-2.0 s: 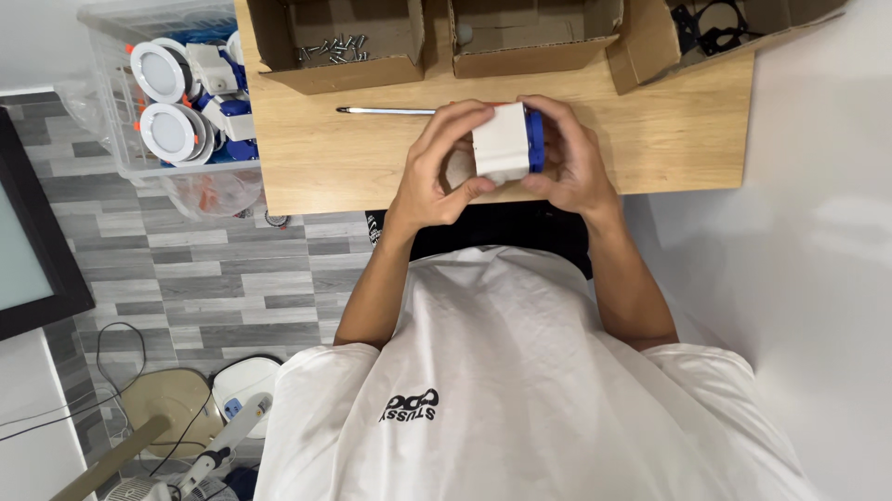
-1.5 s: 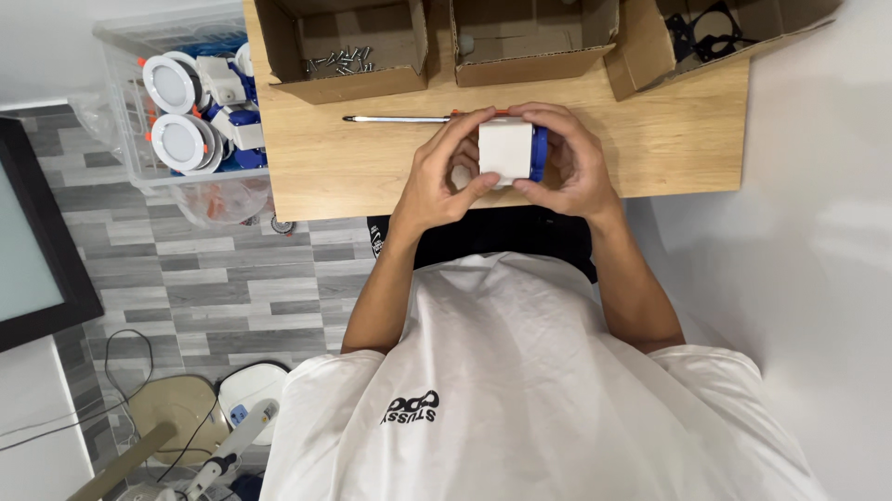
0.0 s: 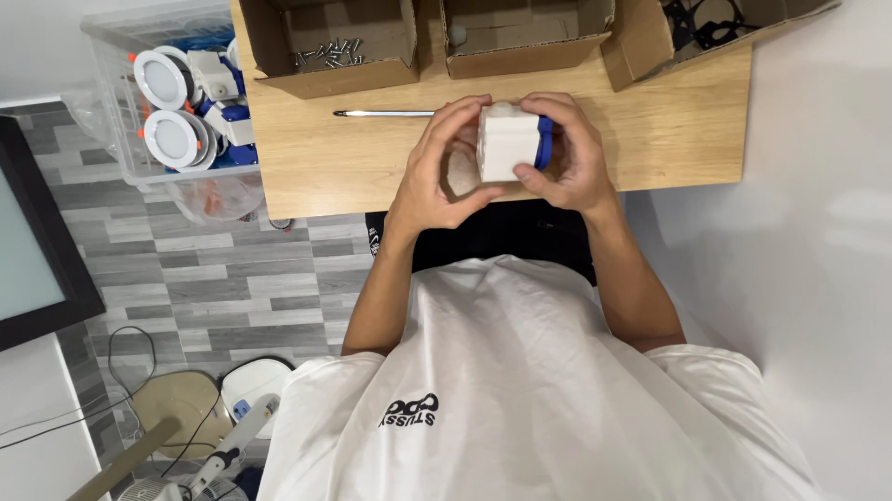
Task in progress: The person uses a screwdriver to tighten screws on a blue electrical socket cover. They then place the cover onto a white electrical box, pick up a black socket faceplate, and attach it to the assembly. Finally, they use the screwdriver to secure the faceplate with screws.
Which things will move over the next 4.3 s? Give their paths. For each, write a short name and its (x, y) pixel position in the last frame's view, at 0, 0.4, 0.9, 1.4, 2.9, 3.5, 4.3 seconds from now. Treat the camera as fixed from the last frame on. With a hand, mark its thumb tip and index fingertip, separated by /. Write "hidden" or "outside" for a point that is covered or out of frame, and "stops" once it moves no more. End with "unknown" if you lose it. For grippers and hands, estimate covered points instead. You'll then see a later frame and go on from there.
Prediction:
assembled white socket box with blue lid: (514, 143) (506, 146) (512, 150) (510, 156) (498, 163) (334, 170) (197, 128)
left hand: (502, 189)/(479, 108) (491, 175)/(479, 109) (496, 192)/(481, 107) (499, 192)/(480, 119) (498, 188)/(477, 108) (335, 205)/(306, 135) (197, 127)/(194, 123)
right hand: (514, 168)/(525, 104) (513, 180)/(524, 96) (515, 188)/(524, 112) (532, 184)/(531, 99) (496, 186)/(514, 124) (494, 189)/(513, 123) (482, 186)/(490, 128)

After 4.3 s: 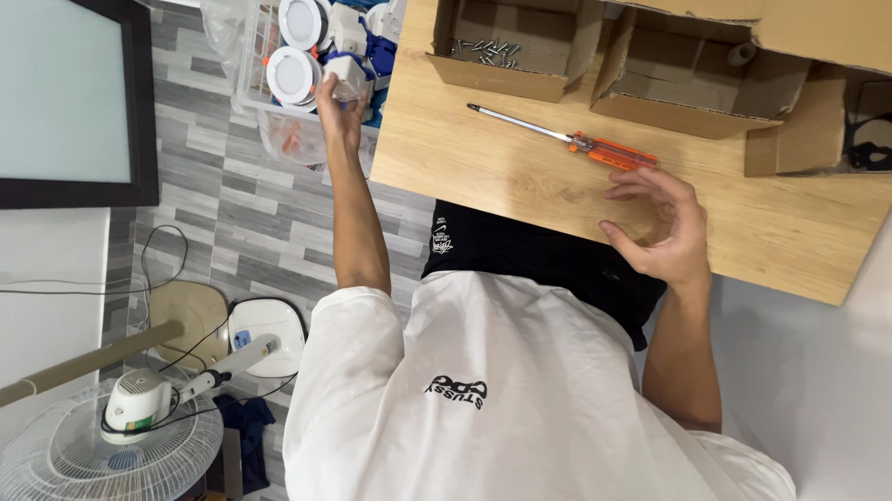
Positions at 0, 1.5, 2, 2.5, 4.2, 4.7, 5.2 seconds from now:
blue socket cover with black terminal back: hidden hidden hidden outside (623, 199) stops
right hand: (600, 221)/(641, 171) (609, 222)/(636, 173) (611, 221)/(634, 172) (629, 218)/(643, 187) unknown

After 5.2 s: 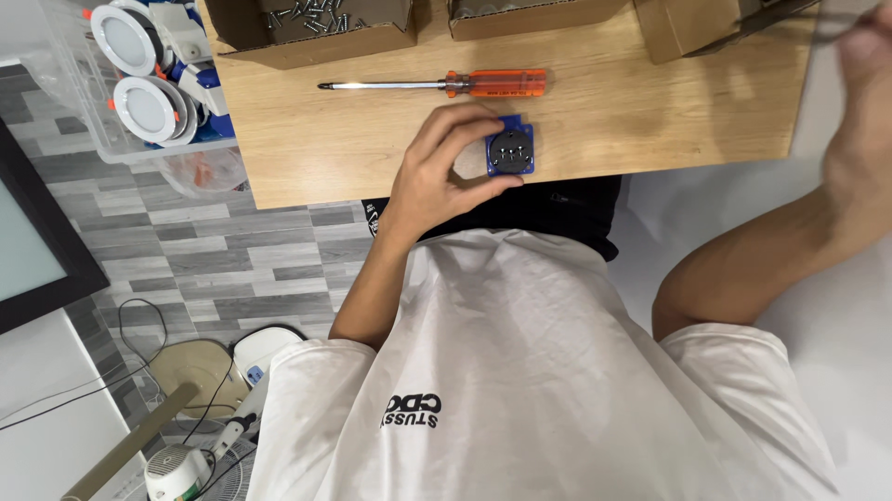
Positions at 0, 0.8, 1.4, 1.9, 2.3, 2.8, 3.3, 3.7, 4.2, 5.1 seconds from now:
left hand: (521, 182)/(501, 128) (505, 169)/(514, 165) (498, 158)/(510, 160) (497, 161)/(505, 159) (495, 160)/(505, 158) (498, 160)/(506, 160) (496, 161)/(505, 159) (496, 165)/(504, 165) (496, 167)/(500, 172) (511, 172)/(484, 157)

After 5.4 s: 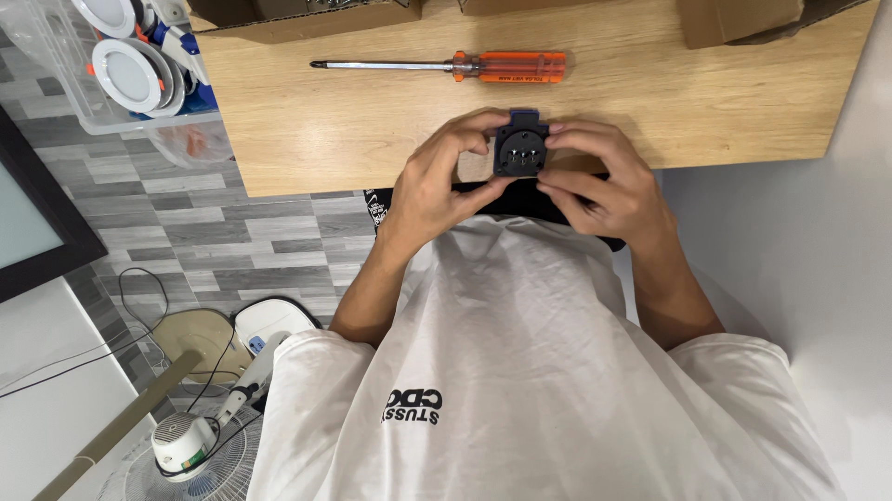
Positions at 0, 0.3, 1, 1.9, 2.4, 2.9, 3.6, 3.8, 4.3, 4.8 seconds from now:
blue socket cover with black terminal back: (521, 147) (520, 153) (522, 158) (473, 127) (456, 126) (450, 136) (469, 173) (493, 172) (506, 159) (505, 158)
black square gasket: (521, 145) (520, 151) (519, 159) (469, 125) (454, 123) (451, 132) hidden hidden hidden hidden
white electrical box: hidden hidden hidden hidden hidden outside (517, 156) (515, 156) stops
left hand: (518, 169)/(491, 152) (516, 170)/(489, 160) (501, 175)/(494, 117) (493, 151)/(468, 62) (491, 143)/(463, 62) (425, 151)/(455, 66) (497, 207)/(473, 131) (519, 208)/(502, 133) (528, 199)/(519, 128) (524, 202)/(517, 127)
right hand: (537, 175)/(537, 177) (558, 132)/(547, 122) (544, 147)/(540, 144) unknown

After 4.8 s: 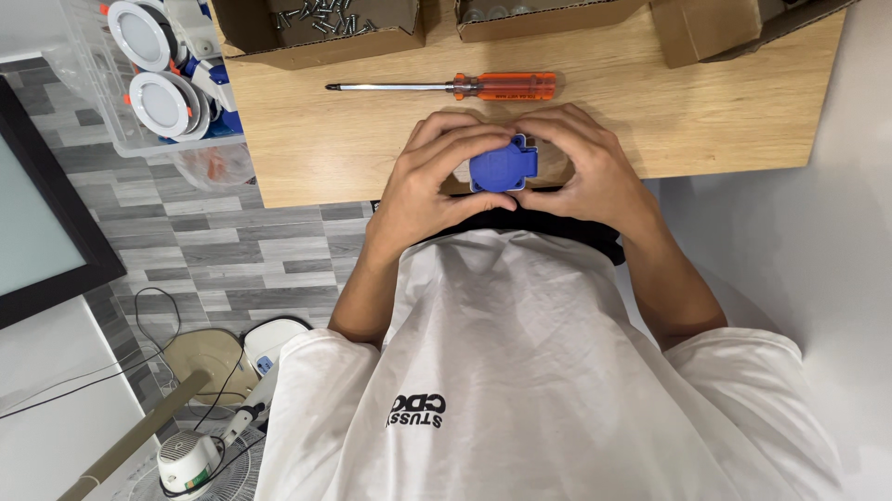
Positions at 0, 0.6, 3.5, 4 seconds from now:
small white plastic plug: hidden hidden (596, 58) (566, 145)
left hand: (521, 206)/(512, 136) (511, 191)/(497, 138) (485, 68)/(495, 68) (525, 203)/(497, 123)
right hand: (507, 187)/(507, 129) (529, 160)/(511, 122) (599, 72)/(616, 59) (556, 158)/(562, 131)

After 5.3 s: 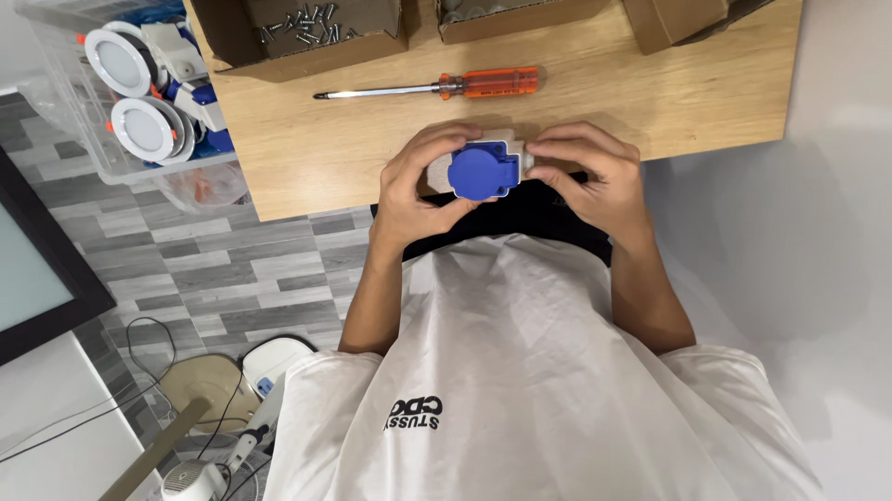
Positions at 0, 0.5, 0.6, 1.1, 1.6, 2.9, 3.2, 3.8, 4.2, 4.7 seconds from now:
blue socket cover with black terminal back: (482, 171) (483, 185) (488, 189) (489, 190) (489, 177) (495, 156) stops
orange-handled screwdriver: (429, 88) (429, 88) (429, 88) (429, 88) (429, 88) outside outside outside (632, 93) (637, 123)
small metal screw: hidden hidden hidden hidden hidden hidden hidden (323, 2) (401, 108) (415, 145)
left hand: (499, 188)/(468, 137) (500, 198)/(470, 154) (503, 198)/(475, 156) (505, 207)/(477, 149) (502, 193)/(474, 145) (493, 172)/(472, 123) (492, 173)/(473, 124) (486, 199)/(449, 118) (411, 132)/(378, 99) (429, 140)/(425, 128)
right hand: (528, 162)/(529, 142) (533, 172)/(530, 157) (536, 166)/(534, 164) (535, 200)/(540, 169) (539, 131)/(551, 110) outside outside outside (855, 111)/(783, 43) (842, 126)/(829, 69)

